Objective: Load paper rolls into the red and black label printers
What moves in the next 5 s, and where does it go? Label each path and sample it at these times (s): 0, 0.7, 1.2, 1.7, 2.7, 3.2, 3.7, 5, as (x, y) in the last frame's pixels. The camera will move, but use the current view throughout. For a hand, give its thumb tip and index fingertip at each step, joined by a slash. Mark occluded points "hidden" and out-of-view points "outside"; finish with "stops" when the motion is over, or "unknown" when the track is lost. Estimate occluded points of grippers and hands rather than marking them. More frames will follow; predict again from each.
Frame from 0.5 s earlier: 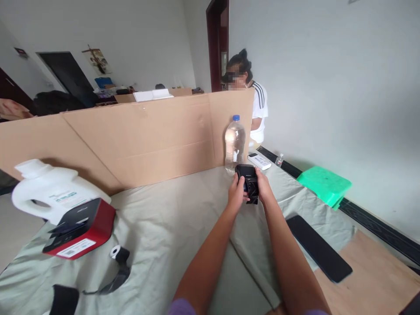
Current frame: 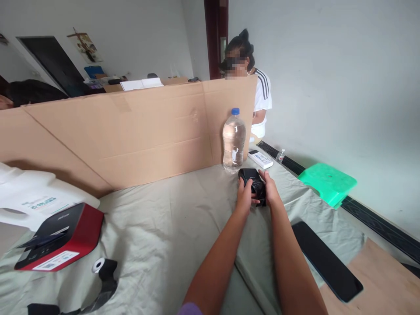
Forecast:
red label printer with black lid: (64, 239) (64, 239) (64, 239) (59, 236) (161, 240) (161, 241) (161, 243) (164, 240)
right hand: (265, 170)/(256, 170) (274, 165)/(266, 163) (105, 232)/(106, 219) unknown

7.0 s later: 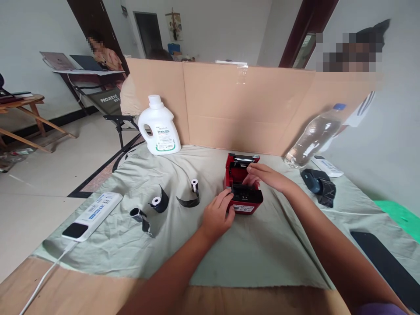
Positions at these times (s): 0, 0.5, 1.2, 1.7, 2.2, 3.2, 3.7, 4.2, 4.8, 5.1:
red label printer with black lid: (243, 187) (243, 189) (242, 188) (241, 173) (243, 177) (242, 184) stops
black paper roll with white core: (195, 186) (195, 186) (195, 186) (195, 186) (195, 186) (205, 174) (240, 165) (238, 168) (249, 176) (244, 179)
black paper roll with white core: hidden hidden (191, 151) (177, 167) stops
left hand: (231, 207)/(235, 194) (231, 206)/(234, 194) (231, 206)/(234, 194) (231, 206)/(231, 207) (229, 209)/(233, 206) (226, 205)/(234, 193) (215, 170)/(216, 169) (247, 172)/(235, 148) (261, 210)/(251, 179) (254, 213)/(249, 185)
right hand: (245, 169)/(248, 177) (243, 186)/(240, 184) (194, 152)/(186, 148) (179, 169)/(175, 167) (167, 173)/(169, 174) (208, 178)/(204, 172) (246, 169)/(238, 158) (250, 171)/(243, 153) (252, 177)/(242, 176) (247, 180)/(239, 177)

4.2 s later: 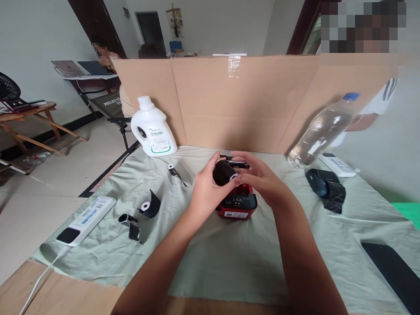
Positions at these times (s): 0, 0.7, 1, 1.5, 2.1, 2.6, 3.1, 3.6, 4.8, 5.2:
red label printer with black lid: (238, 199) (238, 199) (238, 199) (238, 199) (233, 186) (234, 195) (237, 193) (237, 190) stops
black paper roll with white core: (224, 173) (241, 180) (236, 184) (234, 183) (234, 195) (234, 195) hidden hidden hidden hidden
left hand: (235, 178)/(222, 152) (248, 221)/(241, 185) (243, 223)/(241, 191) (236, 217)/(239, 189) (235, 220)/(247, 202) (238, 225)/(250, 211) (236, 226)/(248, 213) (229, 197)/(228, 183) (221, 189)/(220, 177) (221, 187)/(220, 177)
right hand: (235, 178)/(230, 157) (245, 182)/(234, 180) (241, 184)/(232, 181) (237, 183)/(231, 180) (247, 157)/(245, 157) (254, 166)/(248, 165) (252, 185)/(251, 171) (252, 185)/(247, 172) stops

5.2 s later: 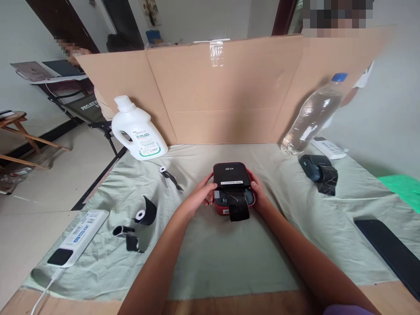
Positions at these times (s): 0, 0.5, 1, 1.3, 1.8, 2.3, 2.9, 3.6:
black paper roll with white core: (163, 171) (163, 171) (163, 171) (164, 174) (166, 176) (169, 198) (161, 201) (160, 208)
left hand: (216, 185)/(215, 174) (218, 189)/(215, 175) (198, 176)/(198, 170) (167, 178)/(163, 166) (172, 179)/(162, 170) (172, 200)/(168, 193) (164, 202)/(160, 195) (164, 210)/(160, 185)

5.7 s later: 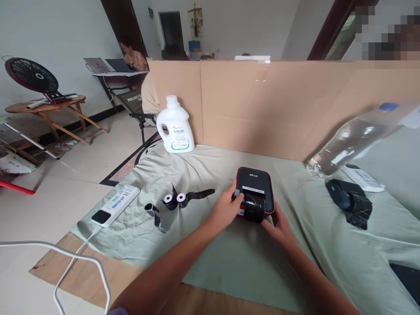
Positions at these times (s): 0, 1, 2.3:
small black label printer: (346, 196) (346, 196) (323, 190)
red label printer with black lid: (254, 193) (180, 158) (184, 165)
left hand: (241, 192)/(241, 176) (172, 155)/(173, 150) (293, 274)/(295, 249)
right hand: (258, 216)/(266, 192) (181, 167)/(183, 150) (311, 191)/(336, 184)

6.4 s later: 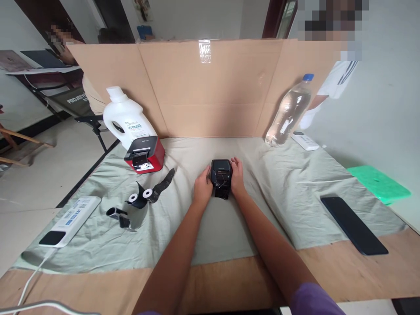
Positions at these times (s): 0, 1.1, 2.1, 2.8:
left hand: (208, 180)/(211, 166) (208, 182)/(212, 167) (211, 166)/(211, 158) (220, 169)/(223, 165)

